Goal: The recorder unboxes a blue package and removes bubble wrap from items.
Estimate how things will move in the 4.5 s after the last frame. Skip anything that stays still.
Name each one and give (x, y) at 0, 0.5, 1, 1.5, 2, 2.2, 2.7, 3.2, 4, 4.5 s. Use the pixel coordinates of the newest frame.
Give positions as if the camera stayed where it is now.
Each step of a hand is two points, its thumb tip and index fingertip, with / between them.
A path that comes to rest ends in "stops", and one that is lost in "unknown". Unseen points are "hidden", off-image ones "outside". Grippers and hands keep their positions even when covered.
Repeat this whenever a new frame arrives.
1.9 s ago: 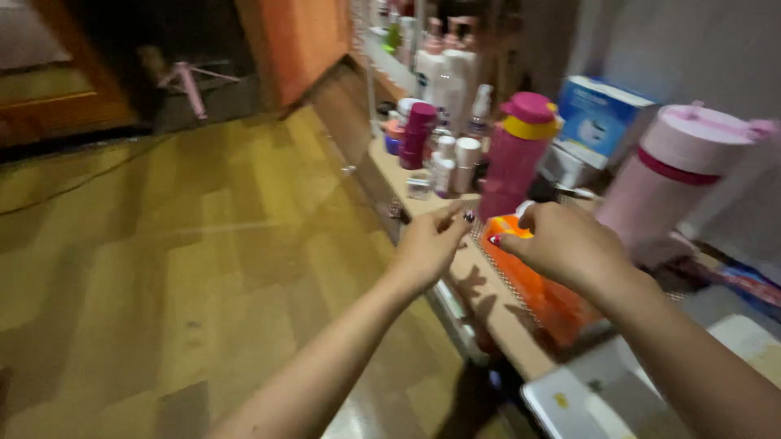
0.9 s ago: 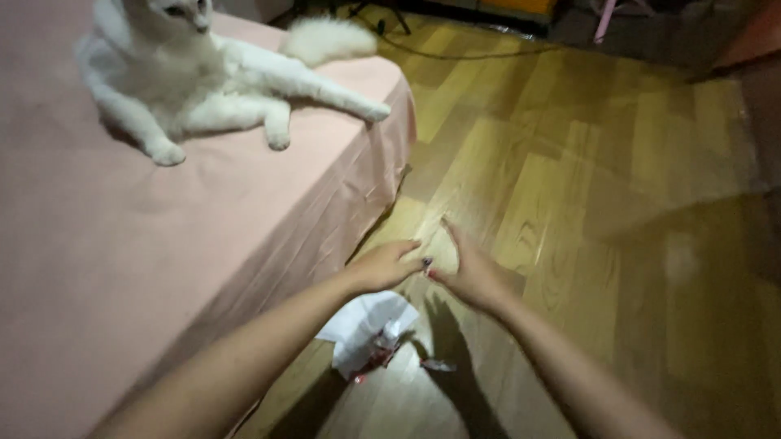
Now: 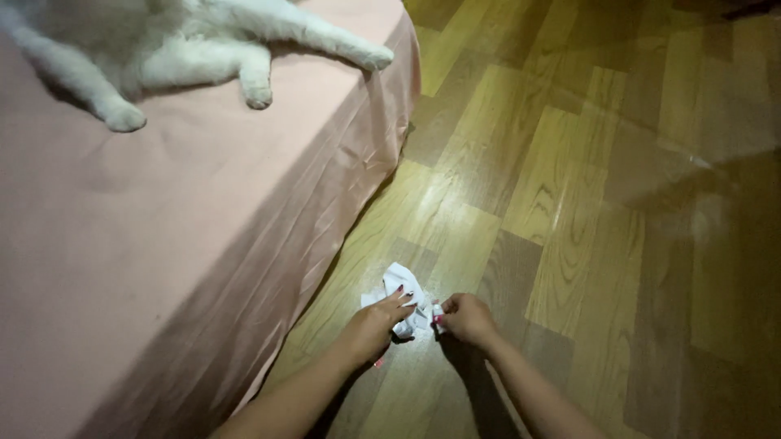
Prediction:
crumpled white paper with red and silver wrappers: (400, 302) (445, 286) (449, 283) (443, 245) (456, 237) (444, 243) (447, 255) (470, 243) (453, 288) (557, 317)
small red wrapper scrap: (378, 362) (378, 362) (378, 362) (378, 362) (378, 362) (378, 362) (378, 362) (397, 332) (431, 277) hidden
left hand: (388, 324)/(414, 308) (440, 288)/(450, 264) (441, 258)/(445, 237) (430, 229)/(452, 239) (446, 220)/(464, 216) (434, 210)/(454, 222) (427, 199)/(432, 211) (399, 322)/(364, 302) (421, 251)/(415, 254) (543, 267)/(527, 264)
right hand: (440, 319)/(448, 316) (449, 266)/(433, 276) (453, 257)/(446, 255) (459, 243)/(460, 241) (466, 228)/(467, 224) (456, 228)/(447, 216) (469, 228)/(454, 237) (495, 197)/(478, 231) (449, 240)/(436, 261) (539, 265)/(543, 289)

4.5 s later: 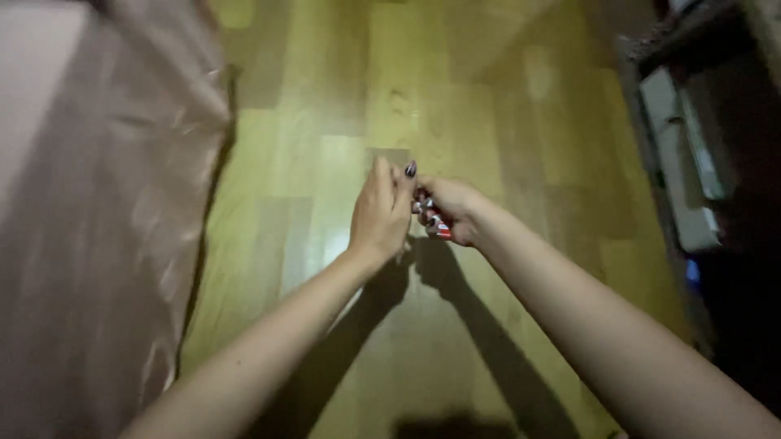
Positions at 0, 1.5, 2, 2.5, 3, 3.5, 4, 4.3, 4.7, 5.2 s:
crumpled white paper with red and silver wrappers: (433, 218) outside outside outside outside outside outside outside outside outside
blue plastic pouch: (693, 273) (693, 273) (693, 273) (673, 320) outside outside outside outside outside outside
left hand: (409, 177)/(396, 179) (643, 291)/(639, 280) (666, 320)/(665, 285) (672, 315)/(678, 296) (705, 410)/(704, 401) outside (739, 424)/(748, 414) outside outside outside
right hand: (412, 176)/(422, 196) outside outside (717, 391)/(684, 401) outside outside outside outside outside outside

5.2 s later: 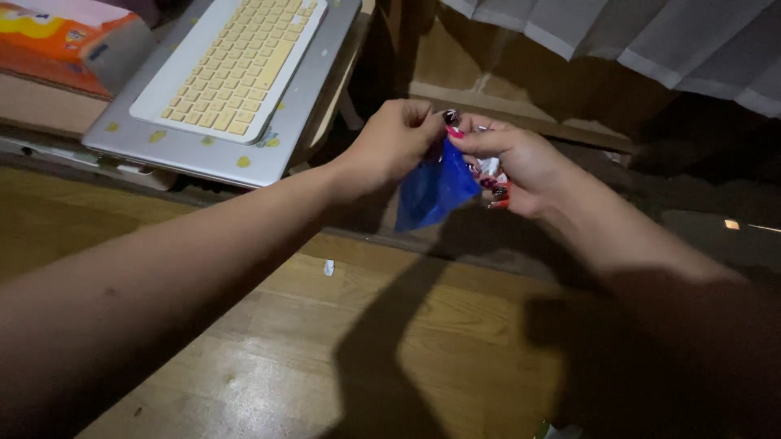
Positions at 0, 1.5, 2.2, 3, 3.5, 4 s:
crumpled white paper with red and silver wrappers: (492, 178) (444, 126) (425, 165) (375, 135) (347, 138) (363, 135)
blue plastic pouch: (437, 189) (424, 152) (396, 155) (353, 179) (319, 187) (315, 144)
left hand: (446, 113)/(439, 140) (404, 134)/(398, 134) (414, 176)/(386, 69) (343, 209)/(330, 137) (307, 191)/(298, 172) (315, 154)/(278, 119)
right hand: (456, 136)/(459, 138) (421, 132)/(430, 142) (394, 110)/(395, 131) (353, 145)/(371, 161) (326, 143)/(331, 137) (331, 80)/(335, 103)

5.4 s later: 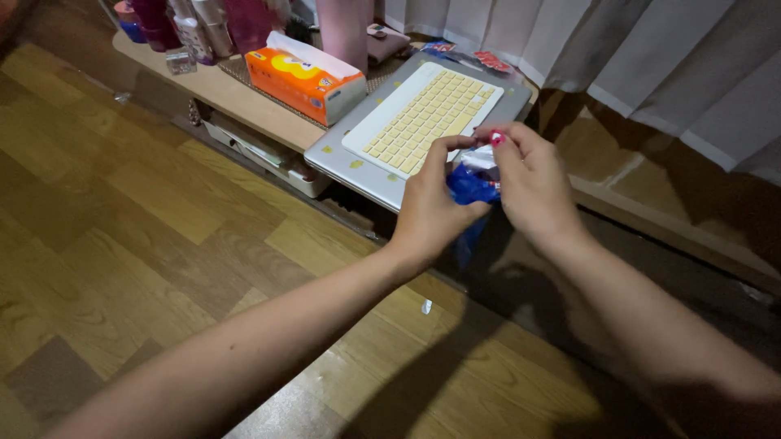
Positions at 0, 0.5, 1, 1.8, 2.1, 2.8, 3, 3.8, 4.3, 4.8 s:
crumpled white paper with red and silver wrappers: (482, 162) (475, 179) (476, 183) (494, 231) (487, 208) hidden hidden hidden hidden hidden
blue plastic pouch: (470, 195) (458, 203) (457, 204) (473, 207) (467, 200) (477, 221) (474, 233) (411, 301) (394, 288) (416, 287)
small white paper scrap: (426, 306) (426, 306) (426, 306) (426, 306) (426, 306) (426, 306) (426, 306) (422, 320) (420, 326) (459, 266)
left hand: (489, 201)/(466, 141) (475, 217)/(458, 157) (467, 219)/(466, 147) (472, 229)/(482, 159) (474, 227)/(472, 161) (488, 237)/(489, 182) (489, 244)/(490, 191) (419, 318)/(418, 274) (399, 303)/(395, 264) (419, 306)/(414, 262)
right hand: (499, 139)/(478, 136) (482, 202)/(463, 175) (490, 168)/(463, 176) (476, 214)/(472, 218) (494, 188)/(468, 193) (470, 231)/(465, 227) (467, 237)/(467, 238) (438, 321)/(443, 309) (423, 322)/(425, 309) (460, 267)/(471, 264)

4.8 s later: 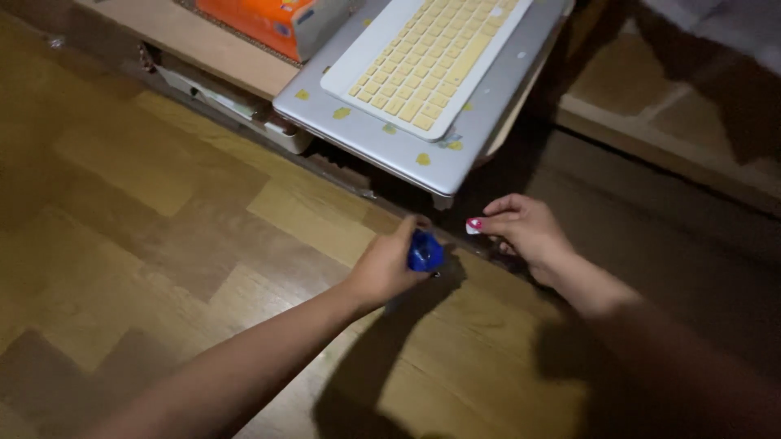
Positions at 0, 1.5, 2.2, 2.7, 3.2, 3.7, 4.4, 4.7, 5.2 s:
blue plastic pouch: (423, 254) outside outside outside outside outside outside outside outside
left hand: (428, 275)/(420, 225) outside outside outside outside outside outside outside outside
right hand: (473, 228)/(485, 223) outside outside outside outside outside outside outside outside

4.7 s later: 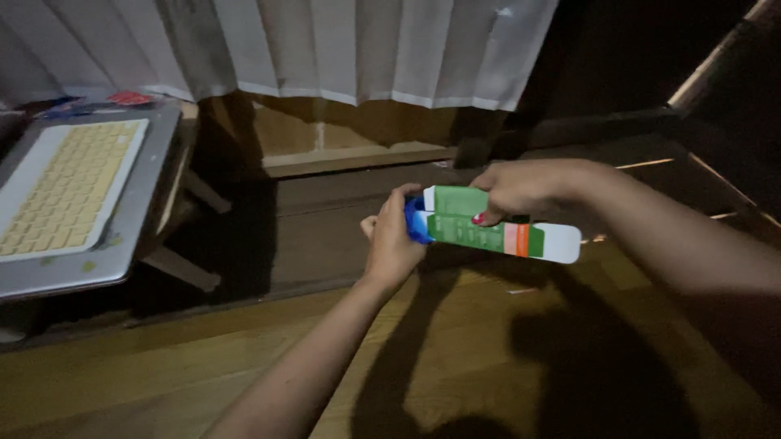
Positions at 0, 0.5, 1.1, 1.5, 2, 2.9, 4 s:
blue plastic pouch: (416, 219) (426, 242) (437, 270) (427, 230) (431, 198) (431, 196) (402, 252)
flattened green and white carton: (491, 226) (476, 253) (479, 270) (471, 253) (480, 248) (482, 255) (468, 253)
left hand: (430, 235)/(415, 188) (423, 263)/(432, 198) (434, 271)/(445, 198) (430, 248)/(426, 179) (432, 206)/(415, 202) (457, 224)/(453, 216) (436, 274)/(432, 227)
right hand: (484, 223)/(477, 215) (463, 245)/(462, 247) (460, 262)/(455, 253) (456, 234)/(441, 230) (459, 226)/(450, 213) (468, 217)/(467, 206) (456, 249)/(458, 249)

